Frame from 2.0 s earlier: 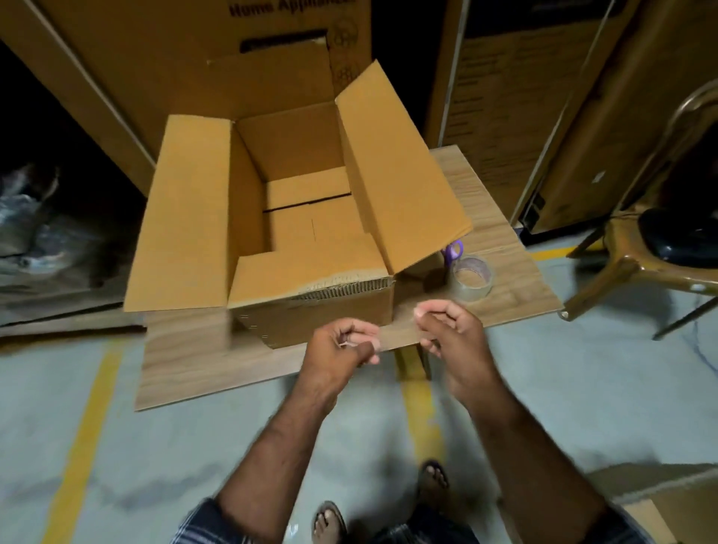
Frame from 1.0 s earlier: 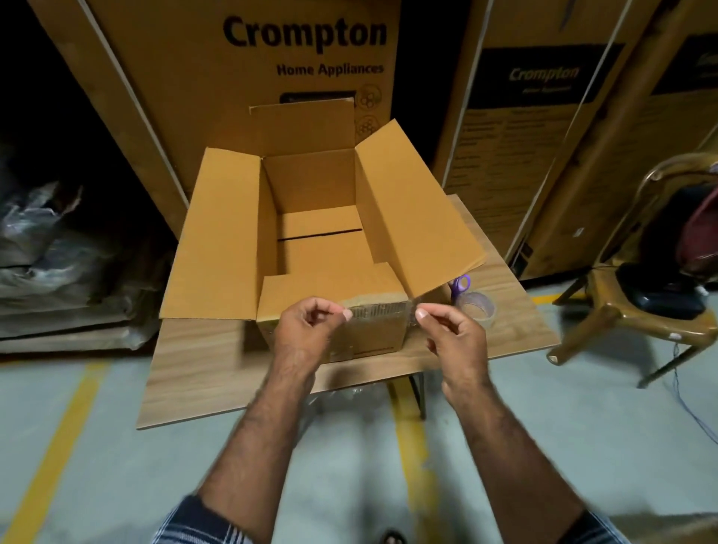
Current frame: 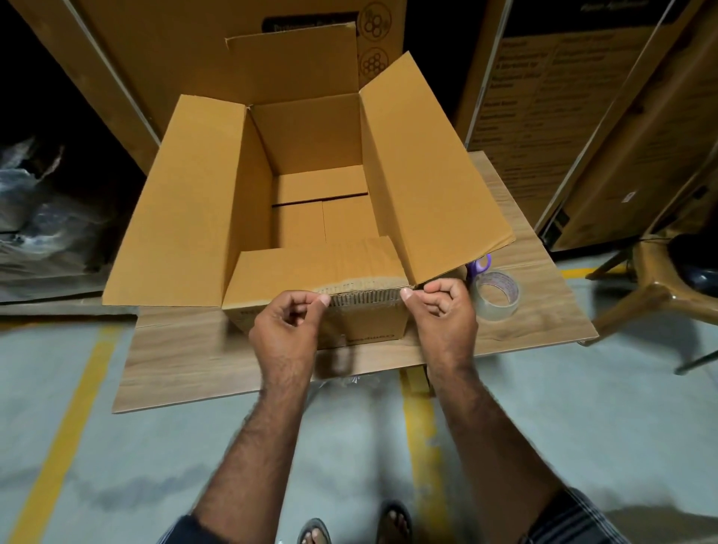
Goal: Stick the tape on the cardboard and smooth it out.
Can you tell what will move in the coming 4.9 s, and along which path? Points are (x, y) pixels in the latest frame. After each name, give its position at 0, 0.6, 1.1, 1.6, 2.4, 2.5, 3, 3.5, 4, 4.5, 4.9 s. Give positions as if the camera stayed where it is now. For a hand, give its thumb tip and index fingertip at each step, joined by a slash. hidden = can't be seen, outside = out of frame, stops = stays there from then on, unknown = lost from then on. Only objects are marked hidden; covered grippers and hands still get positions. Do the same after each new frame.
left hand: (325, 295)/(319, 300) (325, 293)/(322, 298) (327, 287)/(323, 294) (326, 290)/(299, 298) (340, 372)/(343, 300) (336, 362)/(342, 296) (352, 368)/(355, 312) (343, 299)/(353, 285) (308, 296)/(328, 280) (327, 296)/(343, 282) (296, 309)/(309, 282)
right hand: (405, 290)/(426, 290) (410, 291)/(430, 290) (408, 287)/(429, 290) (408, 283)/(431, 293) (389, 340)/(374, 294) (392, 338)/(378, 291) (404, 342)/(397, 294) (382, 300)/(370, 275) (413, 290)/(396, 270) (371, 293)/(364, 274) (401, 286)/(397, 270)

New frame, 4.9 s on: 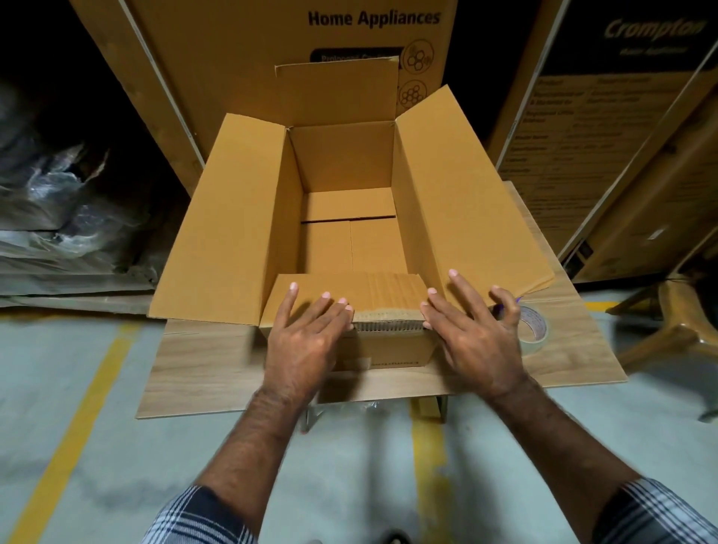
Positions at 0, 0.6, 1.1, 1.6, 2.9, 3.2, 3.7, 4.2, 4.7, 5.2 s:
left hand: (327, 332)/(343, 307) (334, 334)/(355, 307) (355, 392)/(371, 324) (346, 384)/(354, 320) (361, 399)/(358, 322) (361, 399)/(357, 323) (369, 380)/(379, 314) (368, 388)/(365, 320) (397, 388)/(392, 323) (360, 341)/(370, 317)
right hand: (434, 317)/(431, 302) (423, 315)/(419, 303) (405, 370)/(397, 322) (438, 365)/(430, 316) (411, 368)/(392, 317) (444, 371)/(432, 318) (438, 372)/(435, 318) (403, 368)/(393, 317) (426, 365)/(425, 310) (413, 334)/(405, 313)

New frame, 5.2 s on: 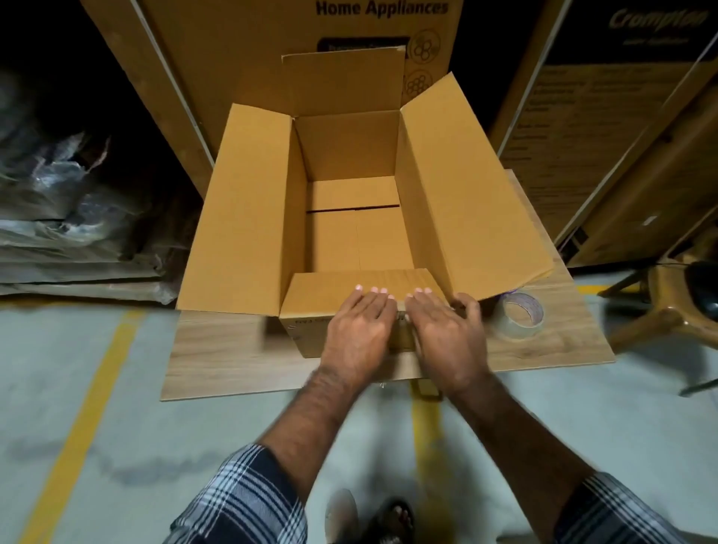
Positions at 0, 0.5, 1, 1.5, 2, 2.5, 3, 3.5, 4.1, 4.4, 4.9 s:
left hand: (374, 328)/(382, 306) (358, 324)/(365, 304) (370, 323)/(373, 289) (377, 326)/(387, 280) (406, 343)/(396, 296) (412, 356)/(400, 297) (382, 371)/(380, 305) (362, 369)/(372, 304) (375, 363)/(384, 309) (396, 384)/(404, 324) (365, 365)/(374, 308)
right hand: (422, 322)/(415, 302) (432, 318)/(425, 299) (430, 326)/(424, 310) (429, 324)/(425, 290) (426, 336)/(428, 293) (414, 353)/(423, 298) (462, 362)/(453, 303) (458, 356)/(445, 298) (442, 347)/(434, 301) (434, 369)/(438, 316) (447, 353)/(445, 304)

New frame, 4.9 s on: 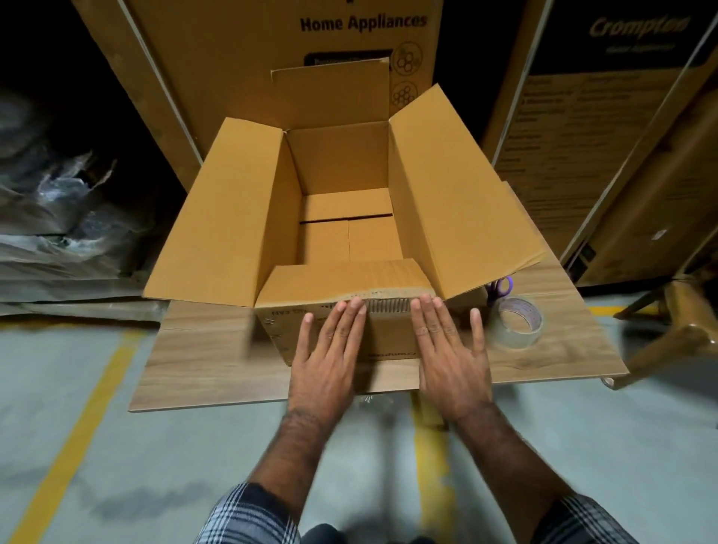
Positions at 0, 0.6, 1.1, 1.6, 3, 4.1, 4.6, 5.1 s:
open cardboard box: (346, 228) (346, 228) (346, 228) (335, 226) (328, 238) (324, 226) (334, 224) (331, 221)
left hand: (343, 371)/(349, 305) (330, 364)/(349, 302) (342, 303)/(339, 284) (302, 262)/(298, 259) (245, 391)/(252, 345) (223, 267)/(219, 275) (266, 258)/(256, 245) (304, 296)/(299, 290)
right hand: (433, 358)/(426, 300) (420, 353)/(403, 297) (379, 294)/(376, 274) (363, 259)/(369, 241) (422, 386)/(430, 339) (438, 256)/(446, 267) (409, 255)/(410, 240) (391, 299)/(393, 291)

